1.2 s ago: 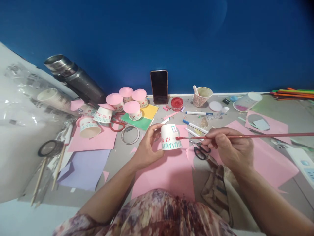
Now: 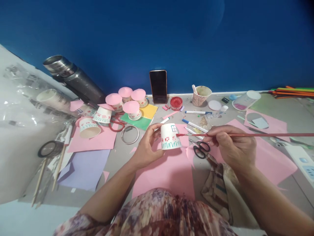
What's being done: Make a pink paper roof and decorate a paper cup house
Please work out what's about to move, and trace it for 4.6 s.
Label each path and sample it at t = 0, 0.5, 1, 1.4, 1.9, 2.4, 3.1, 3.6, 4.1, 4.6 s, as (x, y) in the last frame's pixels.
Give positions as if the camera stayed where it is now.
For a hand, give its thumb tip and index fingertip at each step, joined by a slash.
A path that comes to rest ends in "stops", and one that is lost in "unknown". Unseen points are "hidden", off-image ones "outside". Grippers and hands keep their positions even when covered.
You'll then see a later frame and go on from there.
long red paintbrush: (246, 135) (247, 136) (247, 137) (251, 136) (255, 137) (256, 137) (257, 136) (255, 137) (259, 135) (259, 136)
right hand: (216, 132)/(208, 136) (215, 131)/(208, 137) (216, 132)/(208, 137) (221, 131)/(212, 136) (218, 134)/(211, 137) (219, 133)/(212, 136) (219, 133)/(212, 137) (216, 134)/(209, 138) (222, 132)/(212, 136) (224, 133)/(215, 137)

